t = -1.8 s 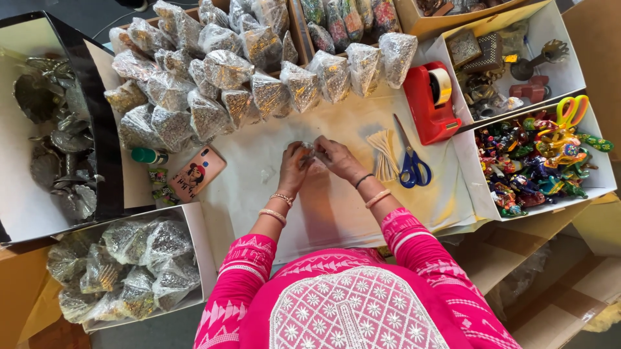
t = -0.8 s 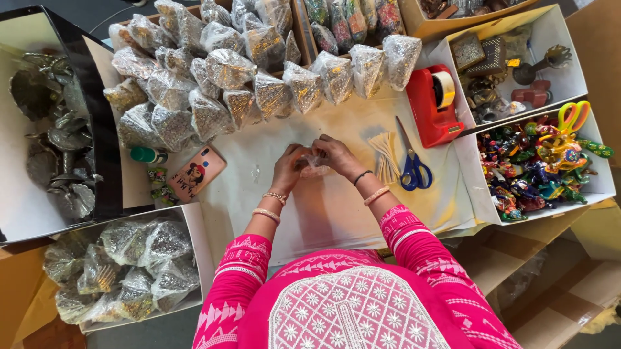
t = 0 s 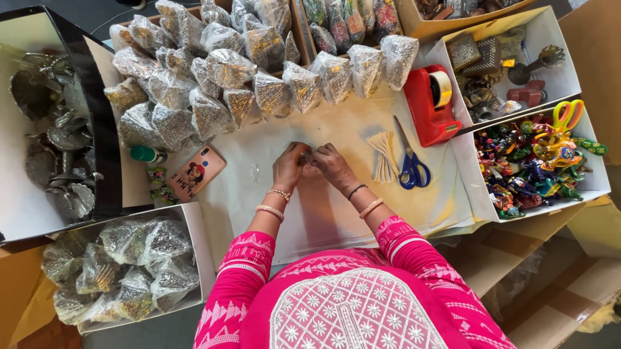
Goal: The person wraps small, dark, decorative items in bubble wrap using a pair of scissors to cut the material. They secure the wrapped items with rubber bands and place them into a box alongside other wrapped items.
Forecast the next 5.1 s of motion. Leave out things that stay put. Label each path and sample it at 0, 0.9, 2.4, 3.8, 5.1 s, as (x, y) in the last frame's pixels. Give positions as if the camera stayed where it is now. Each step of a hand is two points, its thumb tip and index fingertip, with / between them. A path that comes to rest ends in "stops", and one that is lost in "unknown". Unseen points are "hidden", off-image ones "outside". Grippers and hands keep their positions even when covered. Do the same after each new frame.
right hand: (314, 164)/(313, 161) (316, 162)/(321, 153) (456, 121)/(459, 122) (351, 165)/(352, 162) (307, 163)/(307, 156)

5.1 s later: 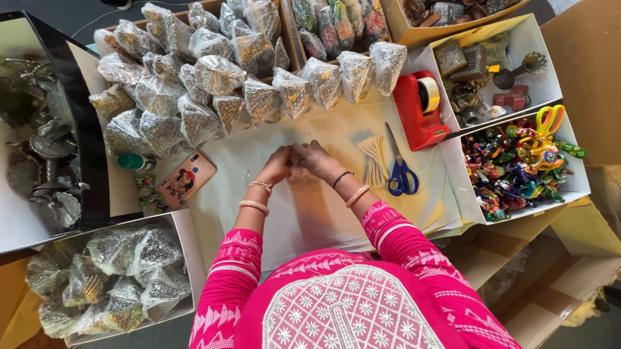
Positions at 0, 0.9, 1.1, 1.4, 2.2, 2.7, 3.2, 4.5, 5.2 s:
bubble-wrapped ornament: (297, 165) (303, 166) (302, 164) (300, 165) (302, 166) (303, 163) (305, 179) (264, 62) (262, 66)
left hand: (294, 168)/(295, 154) (300, 169)/(296, 156) (300, 167)/(296, 155) (282, 160)/(286, 151) (289, 159)/(291, 151) (286, 168)/(289, 158) (297, 177)/(299, 168) (252, 55)/(246, 54) (250, 54)/(240, 59)
right hand: (295, 164)/(295, 157) (303, 164)/(304, 158) (303, 161)/(303, 156) (307, 165)/(307, 152) (313, 174)/(306, 156) (313, 165)/(302, 162) (314, 182)/(307, 171) (332, 176)/(332, 172) (333, 176)/(334, 171)

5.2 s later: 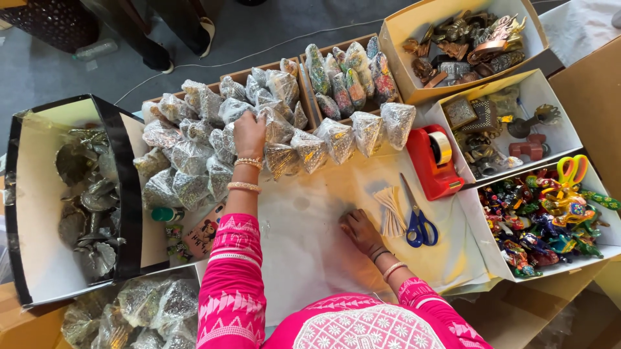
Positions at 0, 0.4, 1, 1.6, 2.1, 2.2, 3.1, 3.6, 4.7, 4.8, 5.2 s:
leaf-shaped metal dish: hidden hidden hidden hidden hidden hidden (79, 236) (76, 239) (335, 233) stops
striped cloth: (390, 211) (390, 211) (390, 211) (390, 211) (390, 211) (390, 211) (390, 211) (390, 211) (402, 207) (399, 205) (337, 224)
left hand: (264, 116)/(255, 121) (291, 184)/(285, 178) (275, 260)/(249, 245) (235, 280)/(233, 274) (120, 245)/(88, 234) (135, 251)/(116, 232) (95, 224)/(81, 222) (63, 258)/(48, 240) (316, 228)/(316, 211) (315, 232)/(320, 219) (326, 240)/(322, 229)
right hand: (341, 226)/(342, 221) (342, 225)/(341, 221) (339, 221)/(339, 218) (340, 219)/(341, 215) (341, 216)/(343, 213) (342, 218)/(344, 214) (341, 214)/(343, 209) (336, 217)/(338, 214) (400, 225)/(402, 202) (396, 218)/(395, 200) (346, 220)/(344, 217)

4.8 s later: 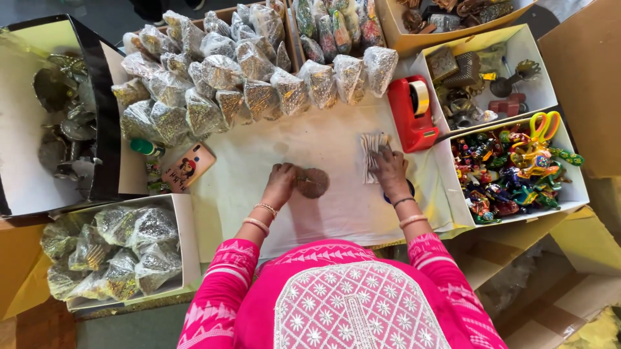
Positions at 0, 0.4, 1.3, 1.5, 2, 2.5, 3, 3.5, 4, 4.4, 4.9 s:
leaf-shaped metal dish: (310, 182) (307, 182) (305, 172) (306, 173) (307, 169) (308, 169) (303, 169) (303, 168) (305, 162) (302, 146) (297, 152)
striped cloth: (375, 157) (312, 171) (313, 165) (314, 171) (307, 179) (316, 186) (311, 165) (310, 159) (338, 159) (314, 152) (351, 124)
left hand: (293, 181)/(298, 169) (302, 187)/(299, 177) (310, 189)/(297, 178) (309, 189)/(298, 177) (309, 188)/(295, 175) (305, 183)/(295, 173) (306, 185)/(295, 176) (305, 184)/(298, 172) (296, 175)/(301, 167) (296, 161)/(305, 154) (298, 169)/(298, 154)
right hand: (372, 171)/(372, 153) (321, 168)/(320, 165) (316, 187)/(314, 176) (321, 188)/(316, 173) (305, 180)/(302, 173) (323, 196)/(318, 191) (309, 192)/(307, 175) (313, 172)/(313, 169) (345, 164)/(343, 160) (315, 172)/(313, 158) (340, 151)/(346, 134)

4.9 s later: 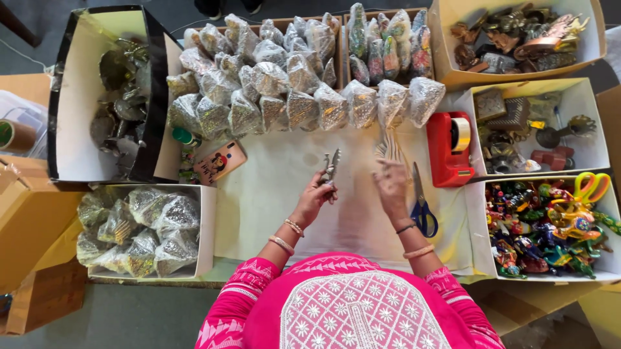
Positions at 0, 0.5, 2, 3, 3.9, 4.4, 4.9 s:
leaf-shaped metal dish: (331, 167) (345, 171) (346, 171) (354, 171) (358, 167) (356, 173) (341, 170)
left hand: (328, 184)/(330, 169) (330, 181)/(322, 160) (332, 171)/(336, 170) (339, 172)/(341, 171) (336, 166)/(337, 152) (333, 167)/(340, 149) (320, 166)/(325, 152)
right hand: (373, 174)/(382, 159) (345, 181)/(341, 174) (356, 184)/(352, 171) (366, 176)/(362, 172) (370, 185)/(357, 177) (368, 189)/(355, 188) (367, 185)/(350, 184)

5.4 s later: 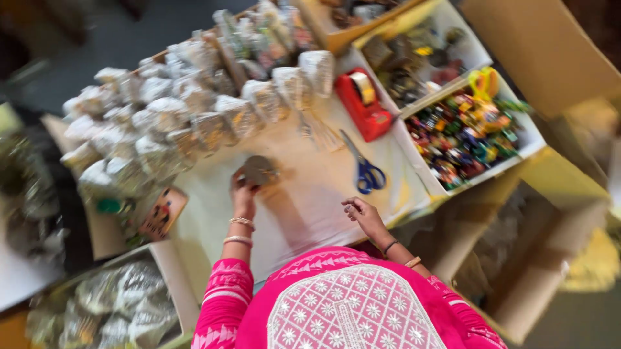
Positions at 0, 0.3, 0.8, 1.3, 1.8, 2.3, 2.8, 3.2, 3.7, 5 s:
leaf-shaped metal dish: (259, 172) (259, 168) (278, 173) stops
loose bubble wrap pieces: hidden (496, 224) (496, 224) (496, 224) (487, 221) (467, 220) (466, 220) (501, 212) (470, 220) (490, 215)
left hand: (251, 180)/(244, 167) (245, 180)/(233, 173) (265, 196)/(260, 188) (295, 190)/(293, 184) (309, 192)/(310, 188) (306, 197)/(309, 193) (308, 197)/(311, 194) (307, 199)/(310, 196) stops
right hand: (348, 206)/(343, 204) (396, 220)/(393, 216) (477, 258)/(479, 255) (422, 247)/(430, 238) (440, 247)/(448, 237) (396, 249)/(393, 247) (382, 242)/(382, 236) (446, 225)/(452, 222) (409, 247)/(418, 246) (436, 226)/(455, 224)

